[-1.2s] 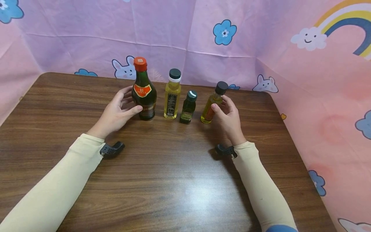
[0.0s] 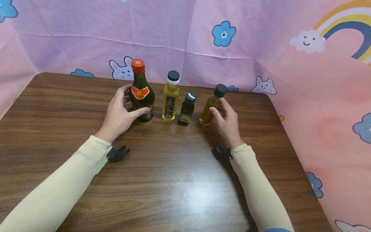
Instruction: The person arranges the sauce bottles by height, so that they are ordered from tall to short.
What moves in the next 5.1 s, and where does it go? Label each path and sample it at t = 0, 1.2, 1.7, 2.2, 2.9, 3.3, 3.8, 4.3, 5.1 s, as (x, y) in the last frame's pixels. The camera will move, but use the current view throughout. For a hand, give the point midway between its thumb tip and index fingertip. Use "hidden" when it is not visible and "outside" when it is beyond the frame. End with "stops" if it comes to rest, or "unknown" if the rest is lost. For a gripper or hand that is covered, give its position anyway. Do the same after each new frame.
large green bottle with red cap: (142, 95) (139, 77) stops
left hand: (135, 96) (133, 78) (132, 77) (132, 77) (124, 77) (153, 94) (164, 95) (164, 95) (161, 87)

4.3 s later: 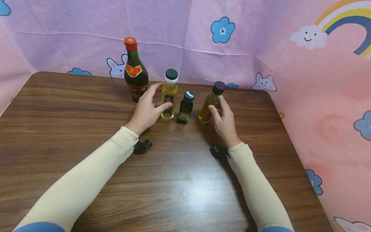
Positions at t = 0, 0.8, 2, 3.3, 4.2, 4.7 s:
yellow oil bottle with black label: (169, 96) (166, 89) (167, 83) stops
oil bottle with red label: (211, 104) (211, 104) (211, 104) (209, 104) (208, 104) (206, 88)
left hand: (163, 93) (159, 85) (160, 78) stops
right hand: (204, 99) (205, 99) (205, 100) (206, 100) (206, 97) (202, 81)

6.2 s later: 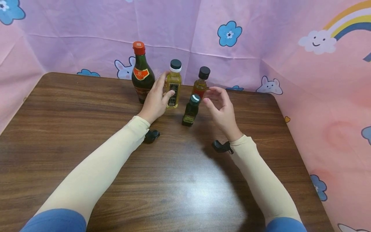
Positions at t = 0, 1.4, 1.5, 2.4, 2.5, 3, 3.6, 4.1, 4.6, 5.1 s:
small dark green bottle: (191, 111) (189, 112) (189, 111) (195, 112) (199, 110) (221, 100) (220, 97) (219, 96) stops
right hand: (201, 93) (185, 106) (185, 106) (191, 107) (195, 106) (217, 95) (217, 91) (215, 91) stops

